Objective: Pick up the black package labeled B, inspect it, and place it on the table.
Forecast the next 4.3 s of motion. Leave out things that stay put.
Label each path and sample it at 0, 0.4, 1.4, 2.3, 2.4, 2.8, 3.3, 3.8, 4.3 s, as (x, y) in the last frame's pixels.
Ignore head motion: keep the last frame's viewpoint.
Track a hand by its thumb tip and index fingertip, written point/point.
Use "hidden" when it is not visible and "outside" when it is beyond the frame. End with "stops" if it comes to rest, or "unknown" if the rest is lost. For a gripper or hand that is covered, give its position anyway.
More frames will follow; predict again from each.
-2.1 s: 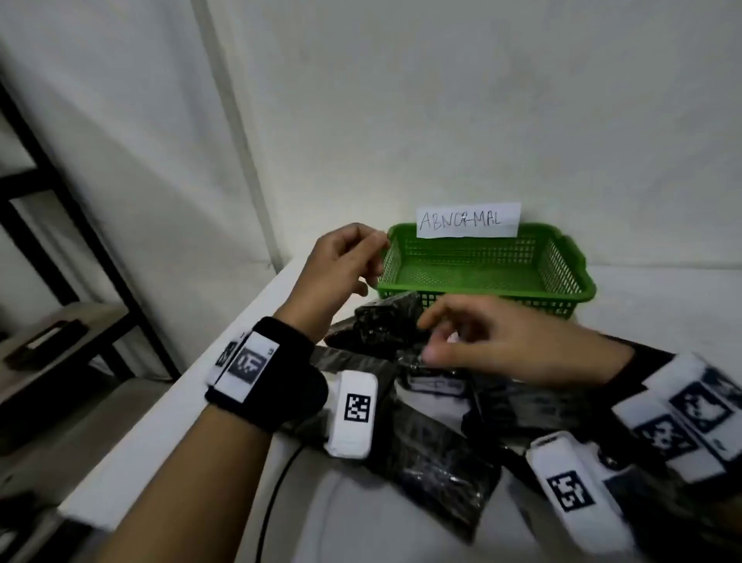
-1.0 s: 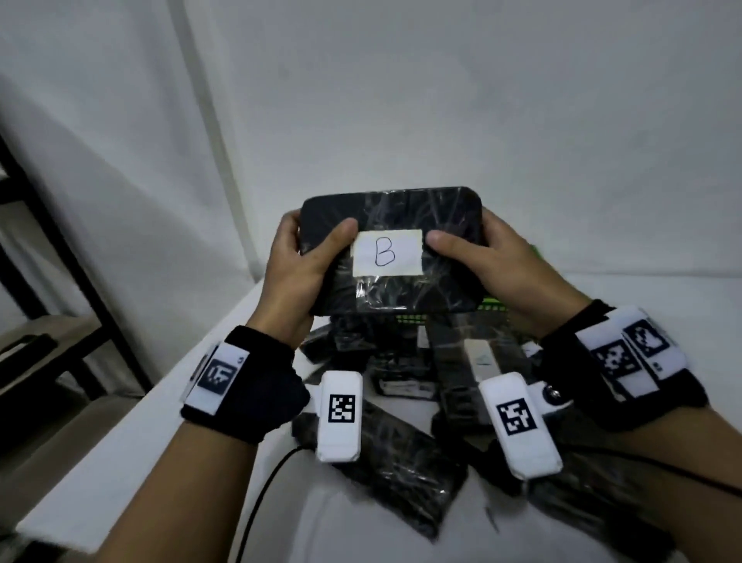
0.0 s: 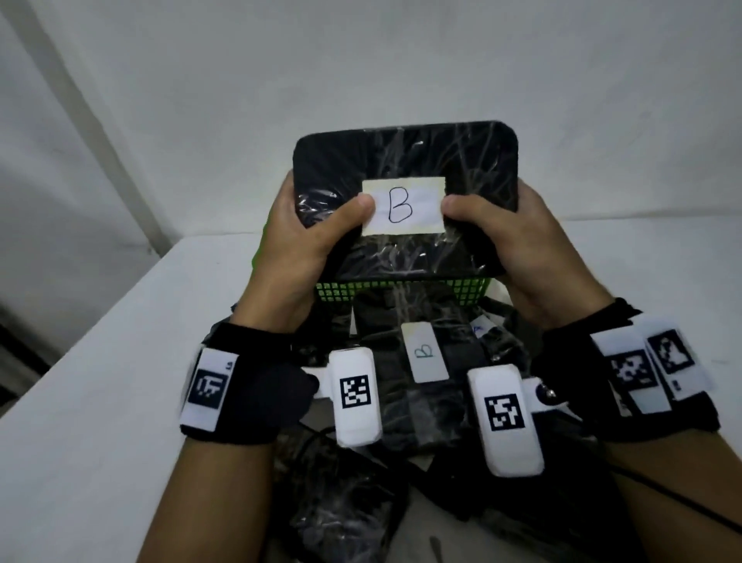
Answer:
black wrapped package with black B label: (405, 203) (402, 209) (417, 192) (416, 200) (414, 191) (416, 198) (429, 188) (443, 188) (427, 181)
left hand: (375, 203)/(346, 178) (373, 202)/(343, 166) (375, 182)/(359, 151) (386, 178)/(335, 133) (384, 182)/(319, 116) (384, 189)/(342, 147) (384, 180)/(350, 153) (358, 146)/(355, 145) (376, 218)/(347, 147)
right hand: (443, 202)/(444, 183) (438, 215)/(439, 196) (484, 164)/(465, 163) (457, 176)/(487, 141) (454, 187)/(462, 180) (447, 185)/(475, 170) (474, 165)/(491, 157) (469, 196)/(508, 145) (481, 170)/(497, 130)

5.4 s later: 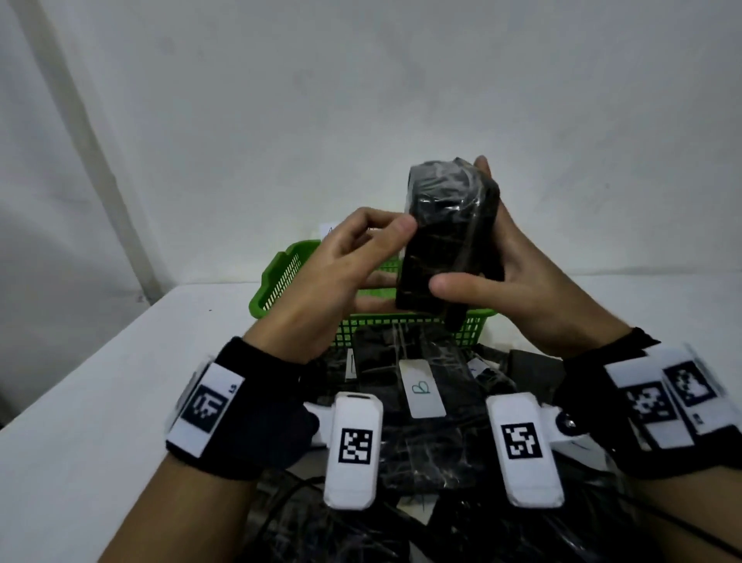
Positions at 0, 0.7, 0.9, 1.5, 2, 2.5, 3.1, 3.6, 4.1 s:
black wrapped package with black B label: (448, 238) (431, 193) (462, 217) (409, 235) (426, 247) (405, 217) (454, 229) (431, 247) (421, 186)
left hand: (402, 214)/(415, 231) (409, 248)/(401, 210) (423, 282)/(418, 228) (420, 288)/(380, 182) (408, 293)/(408, 180) (403, 255)/(384, 205) (433, 309)/(401, 196) (416, 288)/(398, 171) (379, 212)/(402, 209)
right hand: (428, 288)/(472, 165) (491, 197)/(476, 157) (454, 245)/(452, 186) (436, 256)/(430, 163) (437, 251)/(449, 188) (451, 223)/(459, 142) (482, 206)/(479, 144) (446, 245)/(451, 167) (445, 244)/(463, 145)

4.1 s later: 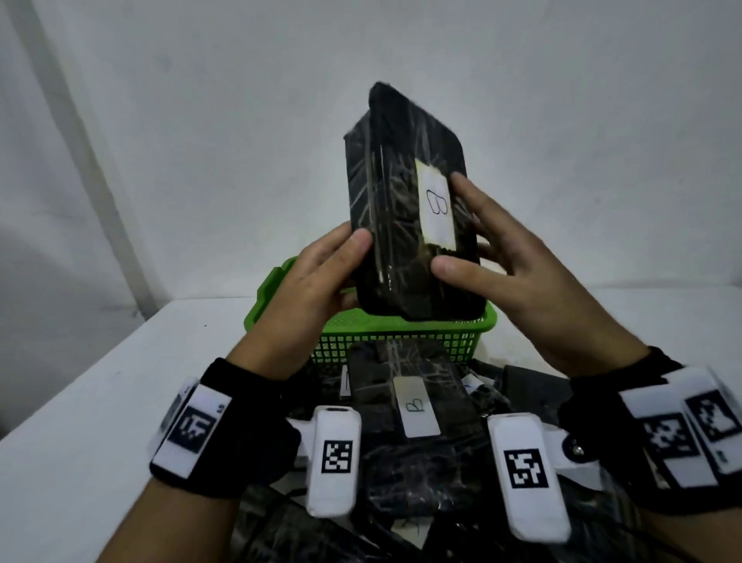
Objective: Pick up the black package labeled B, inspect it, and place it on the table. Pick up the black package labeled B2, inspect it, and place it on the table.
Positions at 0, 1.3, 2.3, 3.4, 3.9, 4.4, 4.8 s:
black wrapped package with black B label: (413, 207) (533, 277) (522, 289) (522, 289) (522, 289) (522, 289) hidden
black wrapped package with green B label: (414, 421) (414, 421) (414, 421) (392, 256) (409, 268) (408, 243) (435, 259)
left hand: (372, 233)/(395, 228) (523, 224)/(524, 239) (444, 311)/(425, 326) (379, 268)/(370, 249) (396, 274)/(384, 253) (389, 255)/(383, 208) (410, 285)/(397, 213)
right hand: (436, 264)/(453, 168) (533, 302)/(538, 280) (454, 387)/(456, 363) (404, 268)/(399, 249) (425, 270)/(425, 256) (431, 241)/(395, 240) (440, 277)/(418, 224)

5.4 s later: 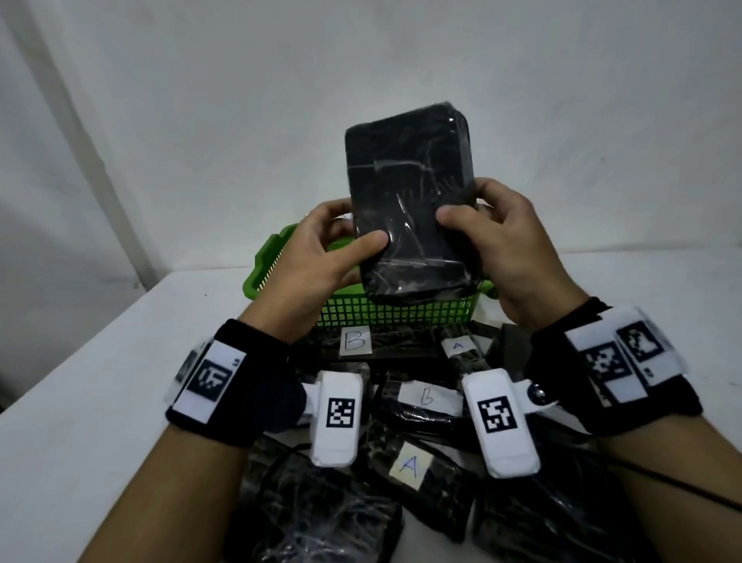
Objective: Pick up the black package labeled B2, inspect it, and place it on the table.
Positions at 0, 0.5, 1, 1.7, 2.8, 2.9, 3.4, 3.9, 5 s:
black wrapped package with green B label: (413, 203) (412, 209) (425, 202) (416, 218) (443, 206) (441, 206) (422, 211) (426, 196) (410, 224)
left hand: (382, 235)/(368, 204) (353, 225)/(366, 195) (388, 230)/(397, 176) (387, 230)/(362, 191) (425, 262)/(417, 185) (421, 259)/(416, 183) (401, 224)/(406, 193) (399, 211)/(393, 150) (394, 233)/(391, 202)
right hand: (440, 204)/(436, 195) (446, 206)/(456, 189) (419, 221)/(424, 197) (422, 227)/(420, 216) (441, 196)/(482, 144) (451, 195)/(479, 136) (430, 238)/(469, 131) (444, 225)/(468, 100) (431, 175)/(440, 134)

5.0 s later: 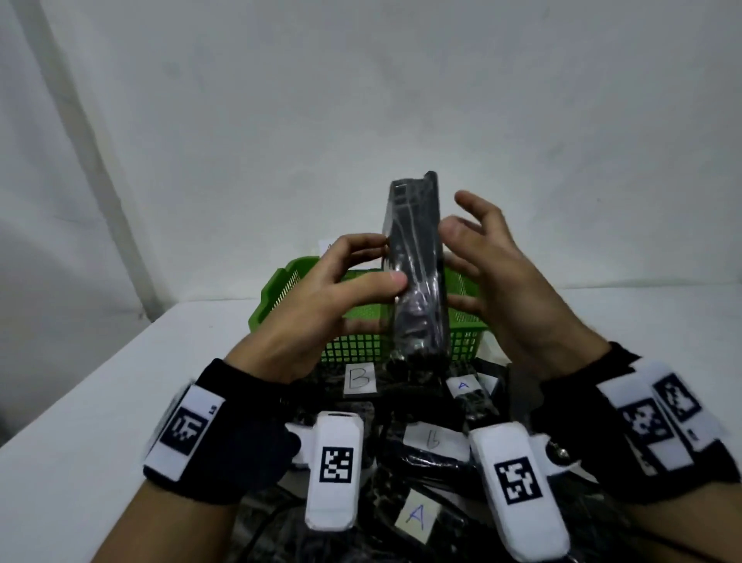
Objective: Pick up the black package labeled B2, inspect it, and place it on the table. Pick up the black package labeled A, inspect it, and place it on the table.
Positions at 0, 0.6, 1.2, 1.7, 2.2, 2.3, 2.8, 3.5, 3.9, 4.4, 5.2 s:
black wrapped package with green B label: (416, 269) (443, 266) (432, 266) (430, 236) (468, 254) (511, 239) (635, 252) (579, 294) (587, 302) stops
long black wrapped package with A label: (576, 488) (576, 488) (576, 488) (576, 488) (576, 488) (576, 488) (576, 488) (576, 488) (576, 488) (560, 496) (415, 249)
left hand: (401, 278)/(397, 245) (435, 338)/(403, 227) (418, 327)/(397, 212) (459, 321)/(421, 216) (382, 196)/(449, 230) (427, 199)/(470, 266) (613, 239)/(592, 267) (571, 294)/(550, 291) (591, 255)/(591, 272) (575, 395)/(568, 383) (352, 242)/(319, 225)
right hand: (437, 226)/(444, 184) (443, 225)/(456, 174) (441, 250)/(448, 198) (461, 193)/(464, 158) (508, 262)/(496, 209) (558, 239)/(544, 213) (664, 255)/(658, 268) (590, 300)/(615, 302) (600, 279)/(614, 296) (554, 411)/(565, 400) (483, 237)/(487, 239)

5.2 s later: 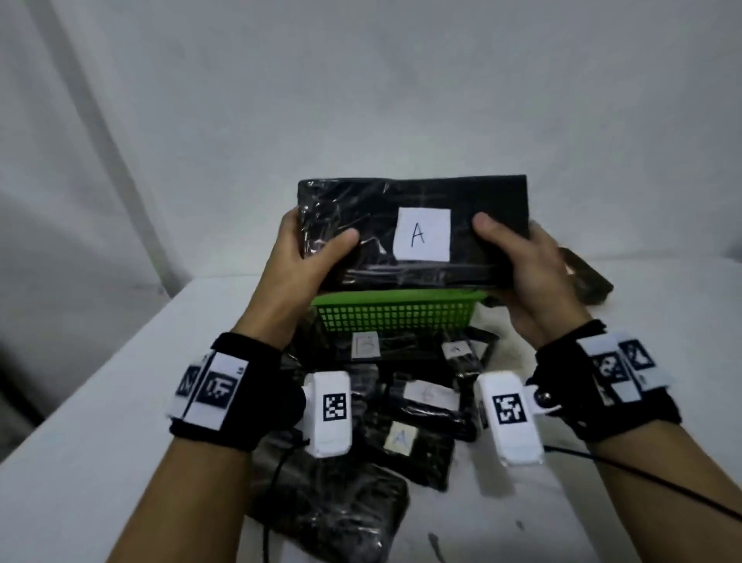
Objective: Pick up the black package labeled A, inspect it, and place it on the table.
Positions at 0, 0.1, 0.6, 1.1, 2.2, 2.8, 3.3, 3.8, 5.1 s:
long black wrapped package with A label: (413, 233) (382, 235) (374, 217) (377, 220) (389, 218) (388, 232) (398, 229) (395, 239) (397, 224)
left hand: (358, 228)/(328, 211) (332, 229)/(302, 206) (319, 222)/(294, 200) (338, 233)/(300, 202) (324, 198)/(300, 198) (319, 228)/(325, 222) (352, 248)/(321, 203) (317, 218)/(322, 215) (329, 222)/(323, 198)
right hand: (473, 221)/(478, 221) (437, 225)/(447, 220) (414, 224)/(443, 197) (419, 230)/(439, 201) (426, 216)/(462, 184) (449, 209)/(465, 160) (438, 234)/(460, 195) (451, 200)/(448, 200) (437, 232)/(476, 164)

